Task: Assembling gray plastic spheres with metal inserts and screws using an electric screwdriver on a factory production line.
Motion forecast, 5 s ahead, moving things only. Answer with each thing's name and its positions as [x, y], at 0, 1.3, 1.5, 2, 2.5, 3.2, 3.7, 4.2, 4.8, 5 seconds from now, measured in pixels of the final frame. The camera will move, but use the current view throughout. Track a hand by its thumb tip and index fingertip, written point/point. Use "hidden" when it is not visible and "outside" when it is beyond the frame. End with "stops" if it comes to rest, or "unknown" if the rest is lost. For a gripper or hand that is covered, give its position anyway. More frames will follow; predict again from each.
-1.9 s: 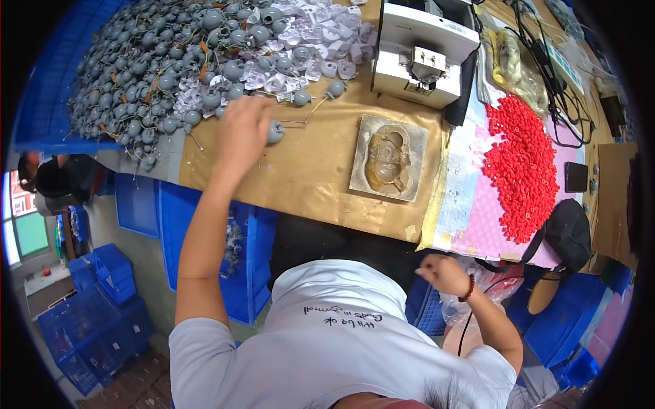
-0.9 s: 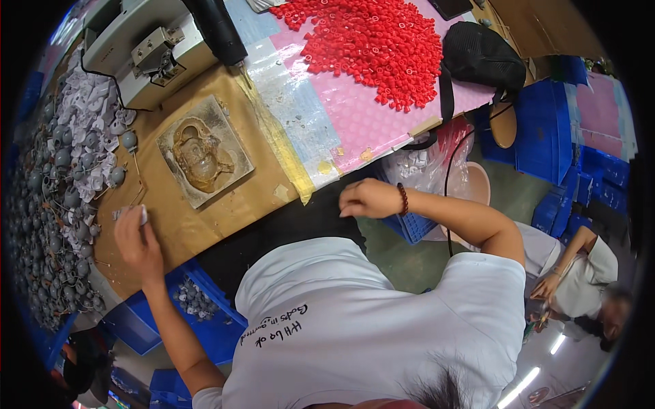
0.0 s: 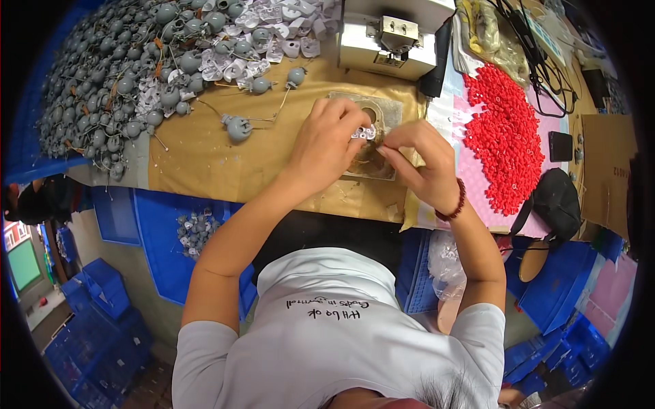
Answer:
black electric screwdriver: [437, 63] [437, 63] [437, 63] [437, 63] [437, 63] [437, 63] [437, 63] [437, 63] [444, 58] [513, 38]
small white plastic shell: [364, 132] [360, 128] [357, 126] [358, 125] [363, 127] [362, 126] [355, 122] [361, 126] [369, 130] [369, 131]
gray spheres joined by string: [238, 129] [327, 165] [336, 167] [330, 152] [367, 135] [364, 119] [367, 115] stops
left hand: [359, 145]/[363, 126] [348, 173]/[347, 151] [350, 175]/[350, 151] [338, 162]/[341, 138] [349, 156]/[362, 129] [349, 153]/[359, 133] [348, 151]/[357, 134] [357, 135]/[361, 113] stops
right hand: [383, 153]/[390, 147] [387, 150]/[376, 136] [379, 145]/[365, 131] [380, 156]/[367, 135] [417, 154]/[412, 128] [381, 125]/[379, 110] [371, 129]/[384, 117] [370, 127]/[369, 92] [436, 34]/[451, 31] [482, 15]/[506, 7]

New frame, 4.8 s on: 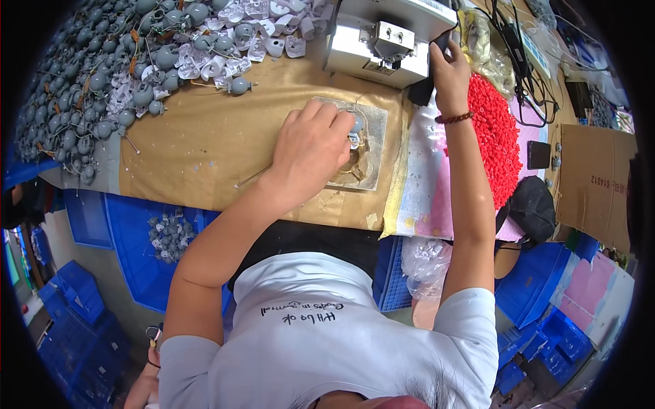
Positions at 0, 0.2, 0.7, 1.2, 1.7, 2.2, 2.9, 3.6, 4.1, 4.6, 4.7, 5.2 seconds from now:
black electric screwdriver: [432, 66] [512, 58] [417, 20] [464, 56] [470, 75] [458, 77] [428, 74] stops
small white plastic shell: hidden hidden hidden hidden hidden hidden hidden hidden hidden [268, 141] [270, 142] [347, 143]
left hand: [342, 145]/[349, 123] [343, 145]/[351, 123] [344, 147]/[350, 124] [344, 144]/[342, 127] [344, 144]/[347, 123] [342, 143]/[348, 123] [344, 150]/[349, 131] [179, 240]/[186, 223] [298, 61]/[301, 50] [256, 157]/[258, 146] [261, 154]/[263, 144] [343, 150]/[350, 134]
right hand: [428, 42]/[442, 40] [486, 33]/[509, 27] outside [367, 76]/[397, 50] [358, 108]/[394, 48] [355, 114]/[387, 52] [364, 117]/[362, 114] [450, 135]/[450, 127] [452, 134]/[451, 131] [418, 139]/[418, 134] [410, 142]/[408, 135] [373, 142]/[375, 137]

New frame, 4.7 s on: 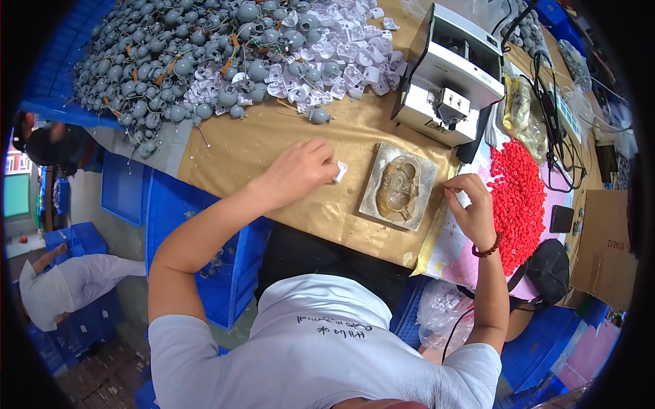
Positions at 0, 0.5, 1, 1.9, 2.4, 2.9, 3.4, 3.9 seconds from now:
small white plastic shell: [339, 171] [403, 185] [401, 178] [401, 182] [401, 182] [401, 182] [399, 178] [401, 176]
gray spheres joined by string: hidden hidden hidden [262, 74] [293, 153] [361, 243] [377, 206] [376, 198]
tiny red plastic insert: [447, 188] hidden hidden [401, 183] [401, 183] [401, 183] hidden hidden
left hand: [326, 179]/[330, 171] [397, 190]/[405, 178] [399, 191]/[409, 165] [251, 38]/[253, 37] [318, 110]/[333, 88] [381, 202]/[384, 204] [386, 214]/[390, 198] [382, 206]/[390, 187]
right hand: [451, 194]/[451, 187] [423, 189]/[426, 184] [410, 189]/[411, 184] [423, 187]/[431, 165] [421, 188]/[432, 165] [400, 225]/[391, 210] [411, 198]/[403, 181] [412, 206]/[403, 181]

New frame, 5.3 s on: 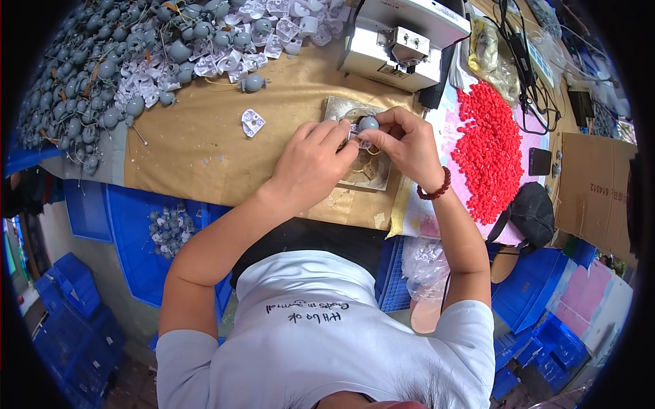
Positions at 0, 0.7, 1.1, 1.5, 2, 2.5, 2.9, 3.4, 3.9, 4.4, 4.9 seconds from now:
black electric screwdriver: [438, 82] [438, 82] [529, 75] [446, 23] [485, 61] [493, 97] [491, 111] [478, 72] [446, 75] stops
small white plastic shell: [353, 133] [367, 141] [365, 140] [367, 140] [367, 143] [365, 142] [364, 141] [362, 141] [363, 145] hidden hidden
gray spheres joined by string: [367, 126] [369, 124] [368, 124] [369, 124] [365, 131] [366, 129] [367, 128] [367, 126] [369, 134] [186, 233] hidden
left hand: [340, 160]/[352, 143] [354, 144]/[363, 123] [355, 146]/[362, 123] [356, 145]/[363, 123] [358, 144]/[358, 126] [357, 144]/[359, 126] [357, 145]/[358, 127] [358, 145]/[362, 121] [355, 148]/[364, 128] [190, 229]/[192, 212] [265, 127]/[258, 113]
right hand: [365, 135]/[374, 123] [443, 59]/[455, 49] [482, 52]/[532, 47] outside [383, 82]/[422, 53] [373, 112]/[384, 108] [368, 117]/[382, 115] [464, 71]/[475, 63] [383, 99]/[384, 95] [458, 123]/[458, 118] [463, 130]/[462, 126]

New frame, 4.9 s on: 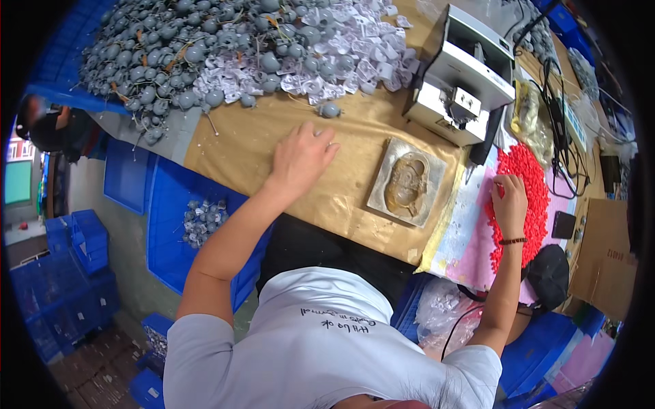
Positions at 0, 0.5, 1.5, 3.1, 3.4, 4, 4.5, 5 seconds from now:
small white plastic shell: [322, 137] [420, 177] [410, 177] [409, 174] [411, 173] [414, 176] [410, 173] [407, 170]
gray spheres joined by string: hidden hidden hidden [374, 180] [404, 184] [454, 192] [425, 175] [418, 167]
left hand: [332, 151]/[329, 137] [413, 182]/[419, 173] [236, 53]/[241, 42] [376, 201]/[389, 185] [381, 194]/[406, 175] [391, 192]/[408, 178] stops
right hand: [498, 187]/[498, 183] [428, 190]/[432, 184] [423, 186]/[424, 172] [419, 204]/[414, 184] [420, 206]/[413, 188] [447, 195]/[452, 181] [423, 183]/[420, 169] [413, 177]/[423, 150]

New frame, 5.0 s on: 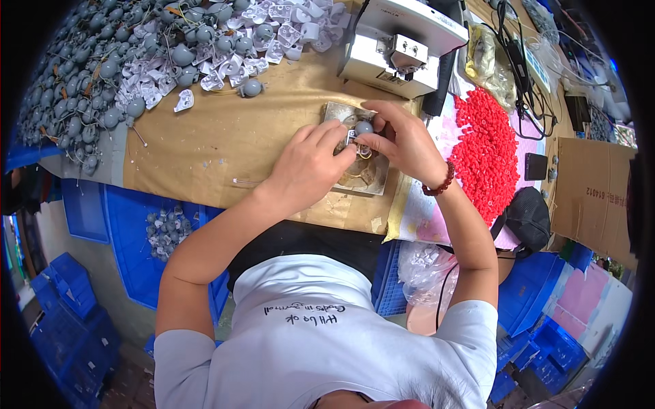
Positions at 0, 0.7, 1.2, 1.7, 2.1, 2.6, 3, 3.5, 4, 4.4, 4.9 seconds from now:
black electric screwdriver: [439, 86] [445, 79] [494, 18] [477, 61] [479, 86] [470, 127] [487, 90] [443, 84] stops
small white plastic shell: [350, 136] [365, 146] [364, 146] [364, 143] hidden hidden hidden hidden hidden hidden hidden
gray spheres joined by string: [363, 130] [369, 130] [367, 129] [366, 130] [365, 130] [363, 130] [362, 129] [366, 139] [336, 156] hidden hidden
small white plastic shell: [184, 100] [184, 100] [184, 100] [184, 100] [184, 100] [184, 100] [184, 100] [184, 100] [184, 100] [184, 100] [240, 111]
left hand: [338, 161]/[351, 146] [351, 149]/[358, 130] [353, 149]/[360, 128] [353, 149]/[358, 131] [353, 149]/[356, 133] [355, 148]/[356, 133] [352, 148]/[355, 127] [353, 155]/[360, 134] [315, 172]/[328, 151] [162, 190]/[156, 177] [244, 123]/[241, 107]
right hand: [360, 142]/[367, 109] [435, 56]/[448, 52] [433, 6]/[447, 5] [395, 76]/[423, 44] [376, 107]/[392, 82] [362, 135]/[408, 73] [402, 100]/[432, 56] [388, 128]/[389, 117] [427, 103]/[419, 98] [462, 130]/[459, 123] [464, 128]/[463, 123]

